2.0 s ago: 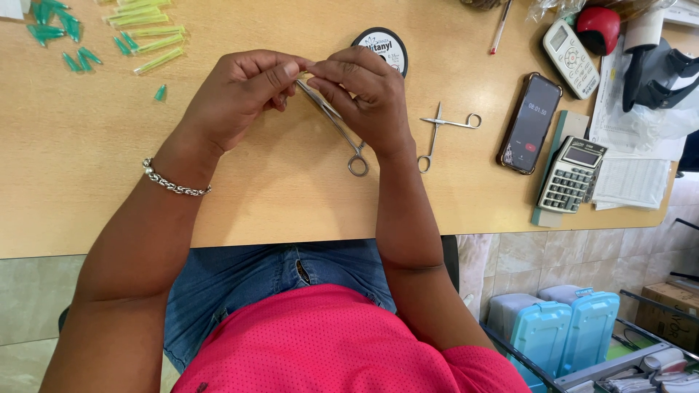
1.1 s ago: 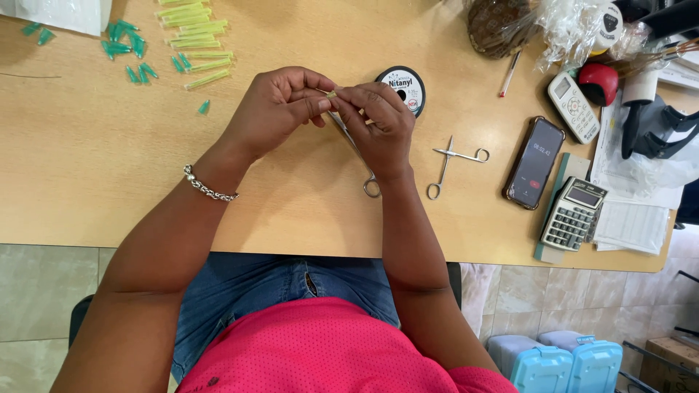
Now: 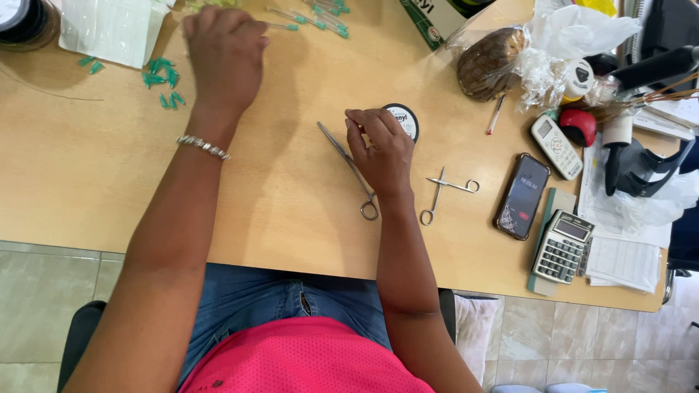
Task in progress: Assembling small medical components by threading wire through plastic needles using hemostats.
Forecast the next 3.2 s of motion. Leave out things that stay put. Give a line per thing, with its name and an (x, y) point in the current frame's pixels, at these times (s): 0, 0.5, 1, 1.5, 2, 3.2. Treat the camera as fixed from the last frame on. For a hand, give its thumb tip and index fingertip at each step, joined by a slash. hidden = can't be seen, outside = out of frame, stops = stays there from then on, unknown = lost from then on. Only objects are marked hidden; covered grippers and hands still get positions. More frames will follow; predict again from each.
black spool of nylon line: (398, 126) (398, 126) (398, 126) (398, 126) (389, 122) (393, 208)
needle with green hub: hidden (347, 104) (370, 120) (313, 156) (308, 161) (308, 161)
left hand: (267, 37)/(264, 31) (338, 102)/(335, 102) (274, 116)/(276, 119) (279, 114)/(280, 116) (293, 142)/(286, 120) (334, 207)/(346, 183)
right hand: (353, 119)/(349, 115) (354, 119)/(358, 108) (401, 114)/(389, 129) (311, 153)/(316, 130) (377, 149)/(406, 92) (404, 253)/(394, 168)

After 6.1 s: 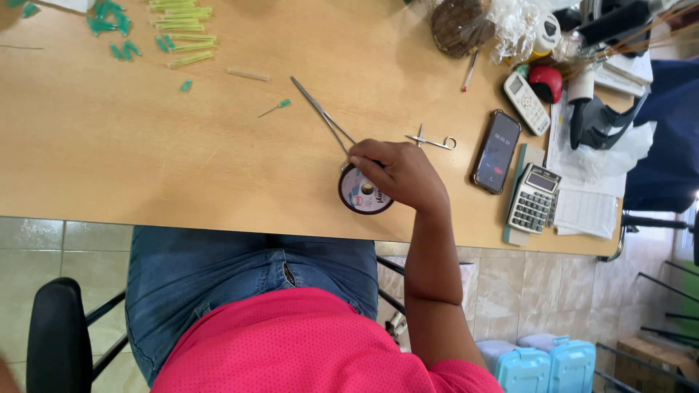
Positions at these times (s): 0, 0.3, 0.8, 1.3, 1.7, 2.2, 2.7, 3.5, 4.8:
black spool of nylon line: (367, 188) (370, 171) (383, 99) stops
small steel scissors: (419, 140) (419, 140) (419, 140) (419, 140) (430, 142) (438, 137) (359, 94) (427, 139) (423, 137)
left hand: (164, 98)/(138, 39) (368, 142)/(363, 123) (357, 79)/(349, 85) (350, 77)/(339, 87) (347, 76)/(337, 86) (345, 76)/(335, 85) (344, 73)/(334, 85) (336, 55)/(337, 64) (316, 90)/(315, 99)
right hand: (353, 159)/(348, 155) (368, 145)/(361, 150) (378, 64)/(382, 72) (409, 157)/(436, 123) (428, 174)/(437, 158) (414, 160)/(423, 160) (355, 101)/(358, 124) (420, 169)/(420, 167) (318, 96)/(323, 92)

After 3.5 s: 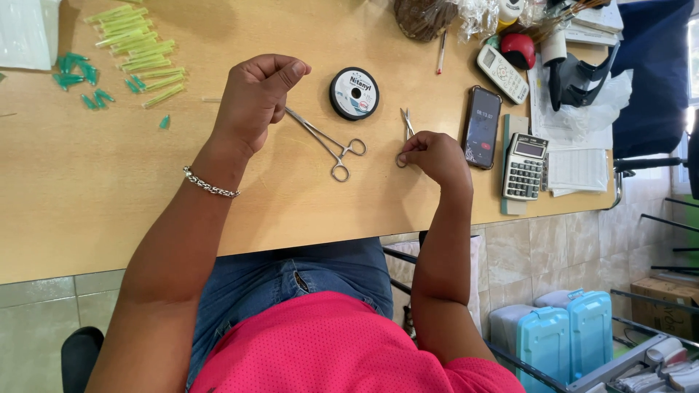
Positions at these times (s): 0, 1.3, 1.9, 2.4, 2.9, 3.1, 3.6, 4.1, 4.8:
needle with green hub: hidden hidden (261, 123) (236, 74) (216, 63) (215, 61) (214, 60) (214, 60) (219, 63)
piece of thin yellow line: hidden (296, 166) hidden hidden (254, 117) (252, 115) (247, 123) stops
left hand: (303, 66)/(306, 74) (291, 103)/(291, 112) (265, 131)/(251, 120) (239, 82)/(235, 73) (225, 73)/(221, 65) (228, 72)/(218, 66) (228, 71)/(214, 65) (230, 72)/(214, 67) (235, 77)/(218, 69)
right hand: (407, 157)/(407, 155) (294, 109)/(298, 105) (459, 0)/outside (296, 80)/(292, 79) (264, 104)/(268, 92) (264, 107)/(274, 100) (262, 113)/(281, 109) (263, 110)/(281, 107) (267, 108)/(276, 105)

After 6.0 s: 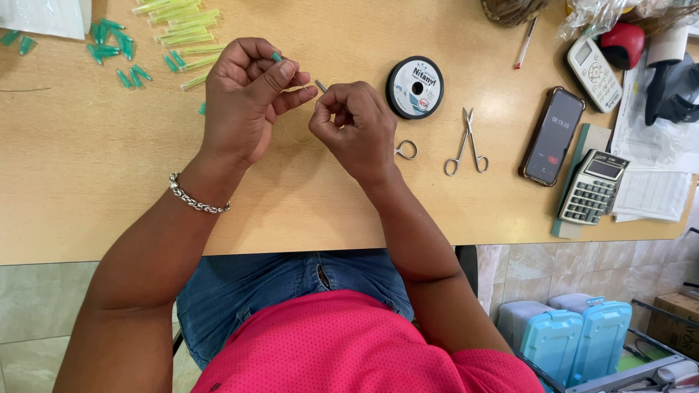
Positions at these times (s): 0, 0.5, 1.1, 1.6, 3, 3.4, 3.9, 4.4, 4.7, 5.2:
needle with green hub: (276, 58) (277, 59) (273, 55) (256, 42) (264, 49) (258, 44) (274, 55) (276, 57) (313, 91) (319, 103)
piece of thin yellow line: (295, 118) (296, 116) (300, 108) (304, 94) (301, 90) (301, 92) (305, 102) (305, 105) (318, 133) hidden
left hand: (293, 67)/(273, 56) (294, 67)/(273, 56) (289, 61)/(270, 53) (272, 47)/(253, 45) (280, 54)/(261, 48) (275, 50)/(255, 44) (289, 64)/(269, 52) (289, 65)/(269, 54) (320, 98)/(312, 87) (323, 113)/(323, 95)
right hand: (330, 102)/(327, 107) (330, 101)/(327, 105) (311, 99)/(330, 102) (318, 103)/(323, 95) (314, 95)/(318, 95) (312, 99)/(315, 96) (313, 99)/(316, 98) (310, 102)/(313, 103) (327, 93)/(331, 80) (433, 50)/(430, 58)

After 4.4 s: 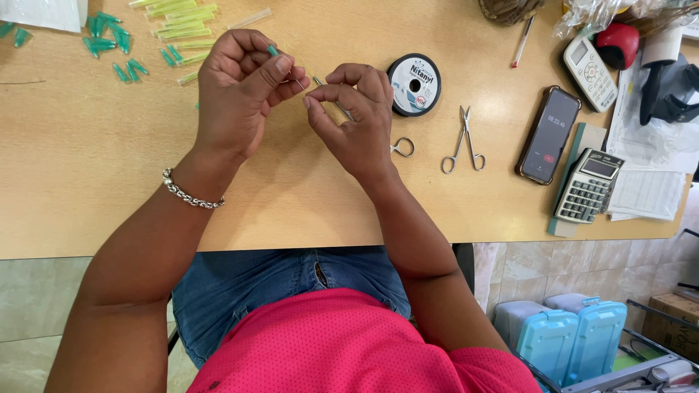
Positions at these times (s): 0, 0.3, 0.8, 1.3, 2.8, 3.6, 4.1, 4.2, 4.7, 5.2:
steel hemostat: (349, 114) (349, 114) (349, 114) (349, 114) (349, 114) (349, 114) (349, 114) (349, 114) (349, 114) (367, 136)
needle with green hub: (274, 51) (312, 87) (318, 99) (314, 93) (322, 104) (325, 108) (326, 110) (319, 105) (284, 75) (240, 38)
piece of thin yellow line: (304, 100) (316, 129) hidden hidden (349, 87) (389, 93) (369, 85) (358, 81) (291, 58) (209, 29)
left hand: (287, 59)/(268, 49) (318, 94)/(310, 83) (321, 109)/(321, 91) (317, 104)/(315, 88) (323, 114)/(327, 100) (326, 119)/(329, 105) (325, 120)/(328, 106) (320, 113)/(323, 98) outside (236, 37)/(218, 30)
right hand: (309, 98)/(311, 99) (325, 89)/(329, 75) (432, 47)/(428, 55) (377, 72)/(377, 66) (348, 79)/(343, 78) (334, 89)/(333, 86) (339, 84)/(333, 79) (342, 87)/(332, 76) (398, 171)/(398, 153) (391, 192)/(406, 155)

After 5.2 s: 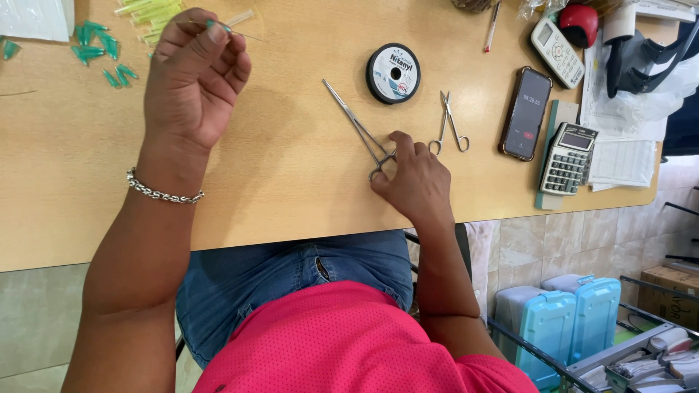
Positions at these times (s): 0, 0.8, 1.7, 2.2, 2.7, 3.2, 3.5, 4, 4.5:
steel hemostat: (355, 121) (269, 92) (267, 80) (267, 80) (268, 82) (269, 83) (263, 83) (266, 79) (268, 80)
needle with green hub: (227, 29) (229, 27) (243, 32) (242, 34) (241, 35) (240, 38) (237, 35) (243, 37) (249, 34)
piece of thin yellow line: (197, 22) (195, 29) (252, 3) (257, 12) (258, 14) (259, 17) (260, 21) (263, 41) (264, 37)
left hand: (223, 29)/(206, 23) (229, 32)/(211, 26) (240, 38)/(244, 32) (236, 35)/(242, 36) (235, 35)/(240, 40) (231, 39)/(248, 44) (232, 36)/(233, 50) (239, 39)/(247, 48) (246, 41)/(252, 45)
right hand: (382, 176)/(394, 138) (274, 186)/(281, 161) (272, 164)/(293, 150) (273, 164)/(290, 149) (277, 163)/(290, 152) (303, 164)/(292, 165) (292, 164)/(286, 162) (265, 156)/(296, 136) (274, 169)/(295, 152)

